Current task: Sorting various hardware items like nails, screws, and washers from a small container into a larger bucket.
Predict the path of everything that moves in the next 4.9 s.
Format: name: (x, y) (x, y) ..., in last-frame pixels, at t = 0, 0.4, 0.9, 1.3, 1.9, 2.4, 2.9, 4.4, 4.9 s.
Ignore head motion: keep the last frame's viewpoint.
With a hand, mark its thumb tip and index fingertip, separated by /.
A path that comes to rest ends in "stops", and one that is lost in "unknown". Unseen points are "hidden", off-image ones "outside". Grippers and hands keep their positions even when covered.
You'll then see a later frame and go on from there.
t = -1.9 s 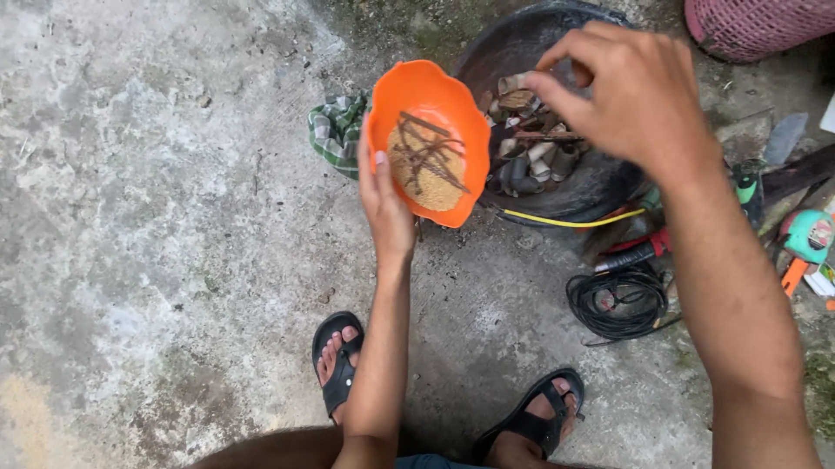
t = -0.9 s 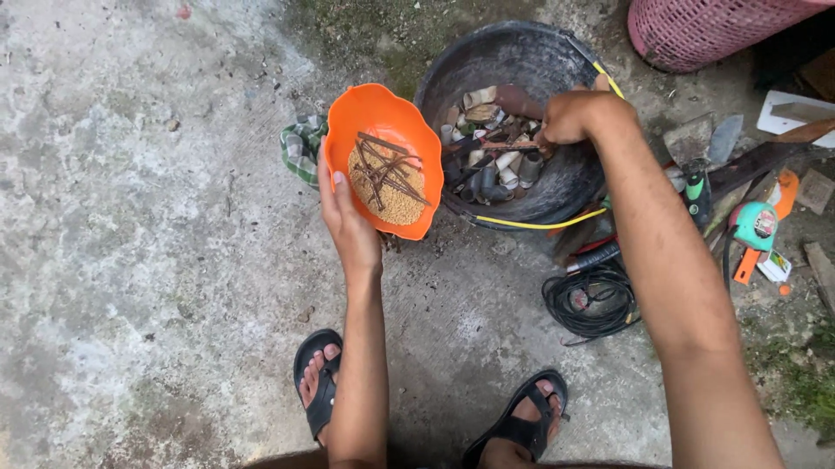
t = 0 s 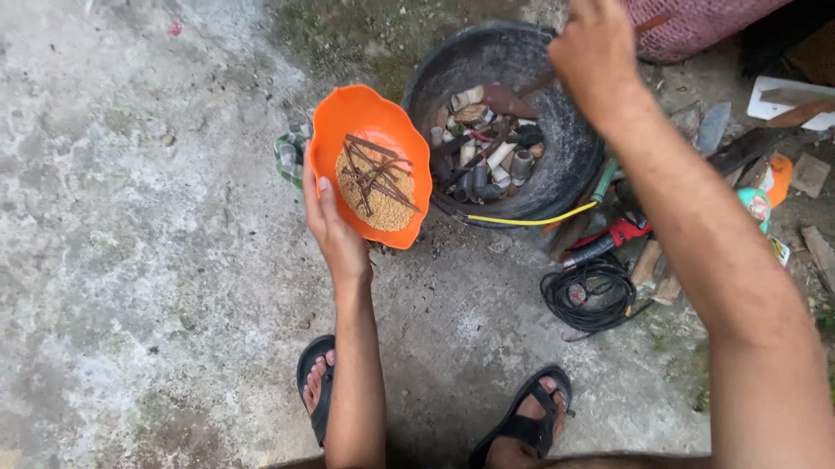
orange plastic bowl: (369, 167) (368, 169) (359, 168) (360, 170) (361, 170) (370, 170) (365, 172) (386, 173) (377, 172)
rusty long-handled trowel: (538, 83) (542, 89) (540, 109) stops
black-handled pincers: (465, 154) (465, 154) (447, 156) (511, 81) (528, 128) (527, 90) stops
right hand: (572, 54)/(577, 52) (583, 67)/(581, 44) (475, 187)/(437, 136) (502, 107)/(505, 66) (533, 66)/(497, 40) (485, 153)/(475, 158) (514, 159)/(514, 149) (396, 124)/(400, 106) (474, 138)/(485, 129)

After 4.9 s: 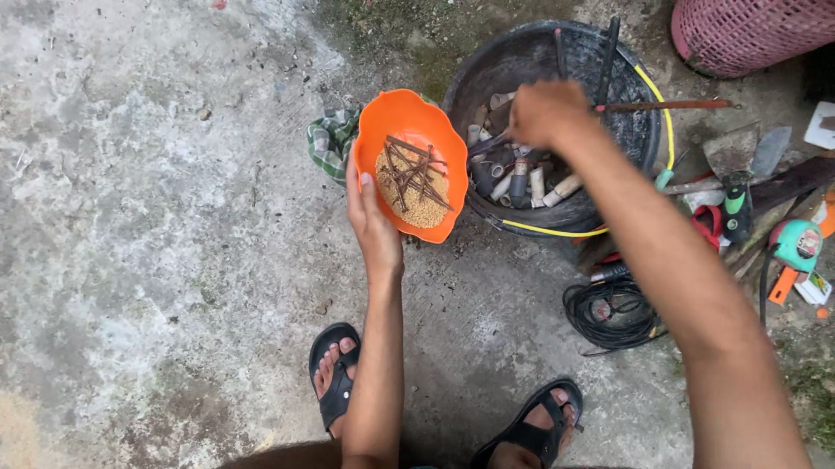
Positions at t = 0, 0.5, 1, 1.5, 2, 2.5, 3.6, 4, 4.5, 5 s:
orange plastic bowl: (411, 165) (430, 169) (423, 168) (417, 167) (405, 167) (407, 169) (349, 167) (408, 170) (398, 173) (399, 176)
spool of beige twine: hidden hidden hidden hidden (493, 135) (526, 88) (531, 192) stops
left hand: (362, 174)/(357, 143) (380, 174)/(373, 142) (373, 174)/(367, 144) (367, 175)/(363, 144) (357, 175)/(352, 143) (358, 177)/(355, 147) (298, 188)/(290, 156) (353, 181)/(348, 148) (347, 183)/(345, 151) (347, 185)/(347, 155)
right hand: (508, 139)/(520, 132) (506, 143)/(516, 134) (516, 142)/(550, 117) (469, 148)/(478, 132) (517, 143)/(493, 124) (535, 115)/(525, 79) (508, 130)/(509, 127) (450, 112)/(452, 90) (513, 43)/(506, 38) (489, 164)/(486, 150)

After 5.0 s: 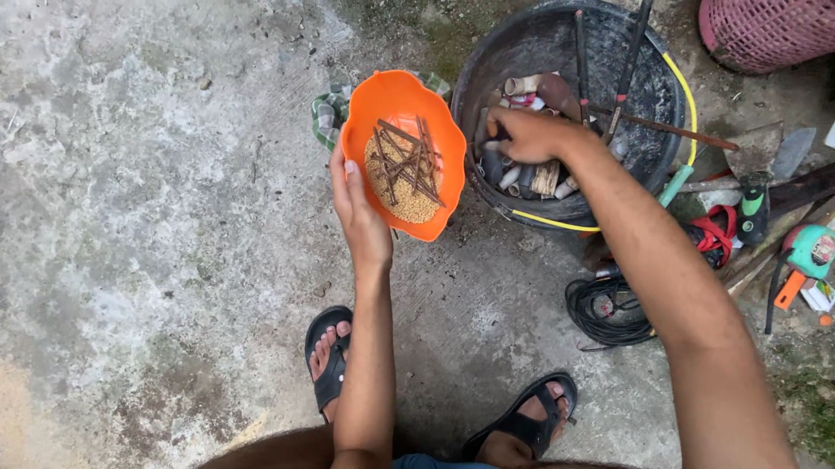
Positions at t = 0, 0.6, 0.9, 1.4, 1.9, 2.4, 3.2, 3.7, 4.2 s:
orange plastic bowl: (403, 155) (404, 154) (407, 156) (404, 156) (406, 149) (405, 153) (402, 152) (398, 153) (426, 154)
rusty nail: hidden hidden hidden hidden (505, 31) (505, 59) hidden hidden hidden
left hand: (348, 162)/(349, 130) (348, 163)/(349, 129) (351, 162)/(352, 130) (350, 163)/(350, 129) (349, 157)/(349, 121) (350, 159)/(350, 123) (346, 158)/(351, 128) (344, 159)/(347, 127) (372, 156)/(371, 122)
right hand: (497, 148)/(495, 133) (518, 114)/(531, 105) (523, 119)/(523, 116) (516, 115)/(521, 114) (505, 53)/(507, 40) (490, 26)/(491, 29) (507, 121)/(513, 115) (499, 114)/(504, 110) (476, 82)/(477, 81)

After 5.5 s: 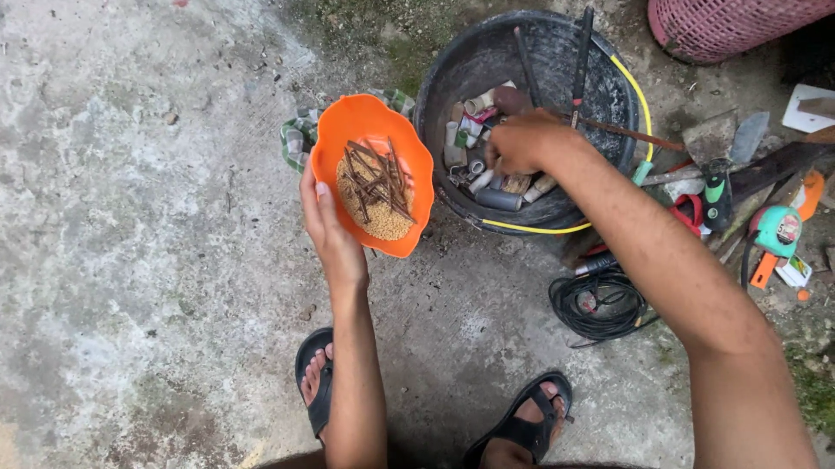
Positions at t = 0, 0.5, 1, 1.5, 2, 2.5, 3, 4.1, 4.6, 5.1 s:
orange plastic bowl: (372, 175) (376, 177) (383, 178) (378, 174) (377, 173) (379, 176) (385, 177) (399, 181) (374, 177) (378, 177)
left hand: (318, 185)/(318, 152) (322, 186)/(322, 153) (329, 184)/(326, 153) (326, 184)/(325, 154) (324, 183)/(322, 152) (326, 185)/(323, 153) (329, 183)/(326, 152) (340, 185)/(342, 153) (322, 188)/(320, 157) (327, 185)/(325, 155)
right hand: (507, 175)/(503, 161) (504, 203)/(509, 161) (486, 170)/(485, 162) (472, 174)/(475, 173) (480, 173)/(479, 168) (479, 193)/(481, 183) (465, 183)/(467, 179) (389, 127)/(412, 125) (511, 181)/(497, 178) (480, 192)/(462, 174)

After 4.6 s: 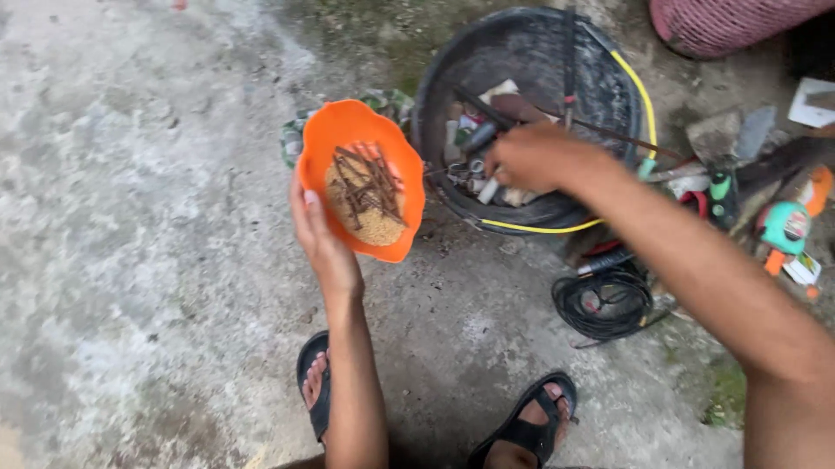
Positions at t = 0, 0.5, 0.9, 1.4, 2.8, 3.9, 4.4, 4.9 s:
black bucket with yellow handle: (527, 121) (527, 121) (529, 123) (548, 148) (537, 142) stops
left hand: (308, 192)/(306, 159) (313, 189)/(312, 157) (311, 189)/(307, 160) (319, 182)/(316, 151) stops
right hand: (503, 181)/(490, 178) (473, 191)/(455, 173) (487, 199)/(484, 177) (533, 206)/(512, 194) (511, 203)/(510, 201) (510, 212)/(509, 207) (500, 202)/(502, 199) (504, 205)/(503, 200)

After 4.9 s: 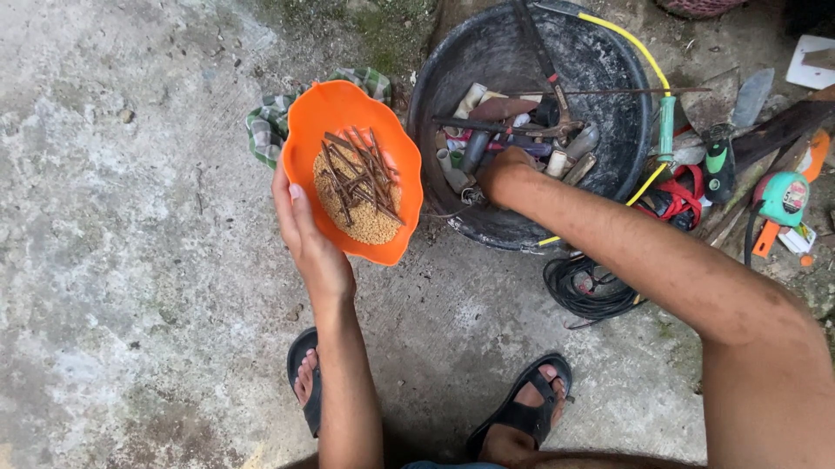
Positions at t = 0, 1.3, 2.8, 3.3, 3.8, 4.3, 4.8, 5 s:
rusty nail: hidden hidden hidden hidden hidden hidden (440, 167) (385, 161)
right hand: (498, 190)/(496, 184) (513, 196)/(509, 186) (445, 181)/(440, 193) (490, 188)/(472, 178) (477, 169)/(478, 167) (465, 188)/(470, 179) (449, 139)/(443, 130) (392, 151)/(400, 136)

